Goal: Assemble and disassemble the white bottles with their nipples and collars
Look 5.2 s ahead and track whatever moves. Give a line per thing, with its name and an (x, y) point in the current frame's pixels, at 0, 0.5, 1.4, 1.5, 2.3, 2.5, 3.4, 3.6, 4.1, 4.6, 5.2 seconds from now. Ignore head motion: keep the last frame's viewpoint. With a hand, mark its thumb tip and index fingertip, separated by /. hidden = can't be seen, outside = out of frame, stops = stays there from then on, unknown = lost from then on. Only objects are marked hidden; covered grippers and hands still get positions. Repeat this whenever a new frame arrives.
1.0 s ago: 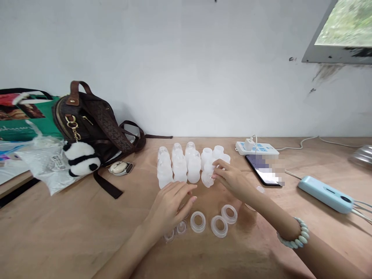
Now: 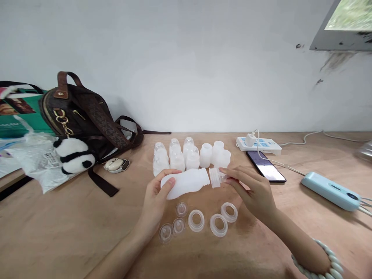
white plastic bottle: (186, 184) (190, 190) (191, 193) (191, 193) (196, 198) (193, 193) (199, 194) (199, 196) (192, 187) (197, 201) (195, 205)
translucent screw collar: (214, 178) (214, 185) (215, 189) (215, 189) (219, 193) (217, 189) (216, 186) (218, 188) (210, 177) (219, 192) (219, 199)
clear silicone nipple: (223, 177) (223, 183) (225, 187) (224, 187) (227, 186) (228, 186) (224, 182) (226, 184) (218, 171) (228, 186) (230, 194)
clear dome cap: (240, 181) (240, 181) (240, 181) (240, 181) (240, 181) (240, 181) (240, 181) (240, 181) (238, 183) (233, 186) (232, 197)
left hand: (176, 176)/(180, 176) (179, 177)/(185, 184) (182, 187)/(189, 187) (182, 186)/(188, 187) (194, 201)/(194, 191) (191, 192)/(189, 186) (199, 206)/(193, 191) (197, 205)/(192, 191) (191, 195)/(183, 183) (199, 210)/(191, 193) (199, 217)/(190, 197)
right hand: (229, 177)/(216, 172) (228, 181)/(215, 174) (226, 179)/(232, 196) (224, 179)/(235, 198) (216, 186)/(214, 193) (216, 200)/(213, 180) (213, 190)/(213, 182) (210, 191)/(219, 196) (238, 177)/(241, 182) (235, 181)/(228, 180) (225, 200)/(212, 187)

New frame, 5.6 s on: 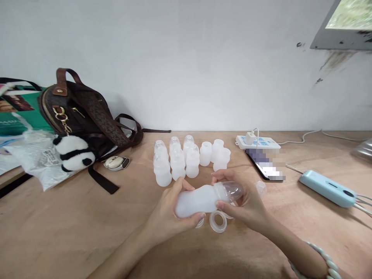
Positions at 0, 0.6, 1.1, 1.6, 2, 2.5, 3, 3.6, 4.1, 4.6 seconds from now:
white plastic bottle: (196, 201) (197, 190) (205, 165) (205, 162) stops
white plastic bottle: (205, 153) (205, 153) (205, 153) (205, 153) (205, 153) (205, 153) (205, 153) (205, 153) (205, 146) (224, 125)
translucent screw collar: (219, 195) (219, 180) (208, 155) stops
translucent screw collar: (200, 222) (200, 222) (200, 222) (200, 222) (196, 218) (200, 197) (197, 201) (199, 203) stops
clear silicone nipple: (230, 191) (231, 175) hidden hidden hidden hidden hidden hidden hidden hidden
clear silicone nipple: hidden (180, 208) (180, 208) (180, 208) (180, 206) (191, 195) (197, 199) (199, 201) stops
clear dome cap: (232, 191) (233, 174) (209, 150) (209, 149) stops
left hand: (200, 213)/(191, 196) (201, 205)/(193, 186) (195, 197)/(193, 185) (184, 190)/(190, 196) (175, 213)/(182, 209) (205, 208)/(201, 196) (205, 212)/(199, 201) (205, 215)/(206, 204) (201, 214)/(207, 187) (200, 203)/(203, 185)
right hand: (213, 202)/(213, 179) (206, 191)/(212, 180) (206, 175)/(212, 176) (208, 175)/(211, 179) (197, 238)/(199, 211) (198, 204)/(198, 195) (199, 195)/(199, 200) (199, 196)/(202, 203) (213, 144)/(207, 145) (242, 125)/(244, 126)

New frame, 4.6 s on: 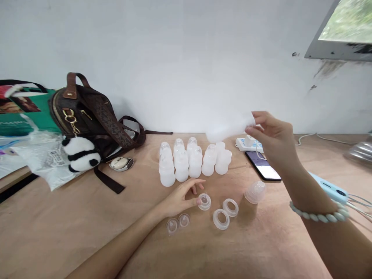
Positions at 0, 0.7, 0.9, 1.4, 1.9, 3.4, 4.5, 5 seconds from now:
white plastic bottle: (229, 129) (199, 179) (199, 177) (203, 186) (202, 186) (203, 188) (205, 189) (199, 183)
translucent screw collar: (204, 202) (204, 202) (204, 205) (224, 178) (219, 181) (219, 183) (221, 183) (215, 174)
clear silicone nipple: (205, 200) (205, 200) (205, 204) (230, 175) (226, 179) (226, 181) (229, 180) (224, 171)
clear dome cap: (256, 191) (256, 191) (256, 191) (256, 191) (256, 191) (256, 191) (258, 188) (231, 168)
left hand: (205, 201)/(207, 185) (200, 190)/(197, 182) (199, 189)/(197, 181) (196, 188)/(199, 192) (199, 192)/(199, 190) (198, 188)/(197, 195) (198, 200)/(199, 185) (194, 195)/(193, 182)
right hand: (244, 129)/(246, 129) (201, 210)/(205, 194) (200, 217)/(201, 206) (225, 183)/(219, 172) (219, 185)/(217, 171) (219, 186)/(219, 179) (254, 188)/(258, 181) (230, 174)/(225, 164)

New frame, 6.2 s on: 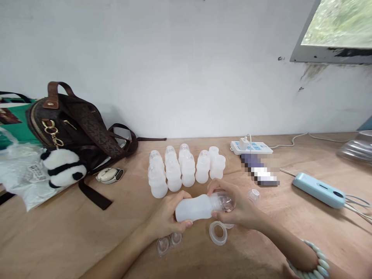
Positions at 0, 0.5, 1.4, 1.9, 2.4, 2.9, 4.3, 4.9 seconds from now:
white plastic bottle: (202, 169) (202, 169) (202, 169) (199, 157) (198, 153) stops
white plastic bottle: (195, 208) (197, 204) (209, 186) (201, 173) stops
translucent screw collar: (203, 160) (203, 160) (203, 160) (200, 153) (198, 150) stops
translucent screw collar: (215, 203) (214, 198) (214, 177) (205, 165) stops
translucent screw collar: (218, 232) (218, 232) (218, 232) (218, 232) (218, 232) (216, 218) (202, 209) (204, 211)
clear silicone nipple: (163, 245) (163, 245) (163, 245) (163, 245) (163, 245) (163, 234) (200, 208) (204, 208)
clear dome cap: (205, 155) (205, 155) (205, 155) (200, 149) (198, 146) stops
clear dome cap: (226, 201) (225, 195) (216, 171) (206, 160) (204, 157) stops
left hand: (192, 221)/(191, 206) (192, 215)/(191, 202) (197, 208)/(200, 196) (192, 200)/(197, 198) (180, 207)/(179, 214) (166, 245)/(163, 233) (212, 222)/(200, 211) (212, 223)/(200, 212)
right hand: (214, 214)/(211, 199) (209, 207)/(212, 189) (208, 191)/(213, 188) (200, 181)/(210, 186) (211, 211)/(216, 207) (219, 229)/(222, 220) (206, 206)/(206, 213) (206, 202)/(209, 212)

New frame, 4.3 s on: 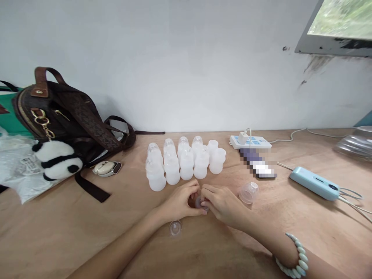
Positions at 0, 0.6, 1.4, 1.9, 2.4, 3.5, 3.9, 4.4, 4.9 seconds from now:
white plastic bottle: (217, 161) (217, 161) (228, 149) (191, 178) (188, 179) (193, 193) (188, 201) (188, 203) (193, 208)
translucent screw collar: (201, 201) (203, 203) (203, 203) (203, 203) (220, 169) (216, 188) (209, 195) (211, 197) (214, 199)
clear silicone nipple: (199, 201) (203, 201) (204, 201) (204, 201) (229, 168) (225, 186) (222, 190) (218, 195) (217, 189)
left hand: (210, 214)/(198, 203) (210, 215)/(198, 205) (202, 203)/(199, 182) (186, 188)/(182, 175) (179, 181)/(183, 178) (187, 202)/(188, 186) (180, 209)/(183, 193) (179, 210)/(183, 196) (187, 222)/(192, 204)
right hand: (205, 198)/(205, 205) (205, 194)/(207, 205) (239, 144)/(239, 152) (215, 173)/(216, 168) (216, 174)/(215, 163) (216, 177)/(213, 175) (209, 187)/(214, 200) (212, 190)/(205, 186) (208, 193)/(216, 202)

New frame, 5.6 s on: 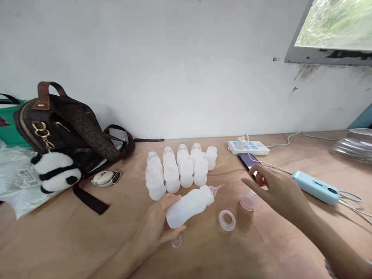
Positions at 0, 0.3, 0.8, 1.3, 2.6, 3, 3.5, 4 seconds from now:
white plastic bottle: (187, 208) (185, 202) (179, 197) (187, 210) (188, 208) (188, 212) (191, 217) (195, 213)
translucent screw collar: (207, 195) (203, 190) (197, 186) (208, 200) (210, 201) (211, 207) (214, 210) (215, 202)
clear silicone nipple: (215, 190) (210, 186) (205, 181) (217, 198) (220, 198) (222, 206) (225, 209) (225, 197)
clear dome cap: (248, 200) (244, 198) (229, 196) (222, 201) (221, 200) (223, 207) (227, 208) (227, 197)
left hand: (183, 222)/(181, 199) (178, 216)/(176, 195) (173, 208)/(171, 193) (179, 214)/(182, 206) (177, 211)/(181, 205) (180, 214)/(184, 209) (182, 221)/(186, 214) (190, 227)/(190, 203)
right hand: (242, 179)/(251, 181) (246, 198)/(251, 199) (232, 199)/(234, 192) (206, 215)/(200, 193) (217, 199)/(205, 186) (210, 226)/(205, 195) (210, 224)/(208, 203) (208, 215)/(212, 193)

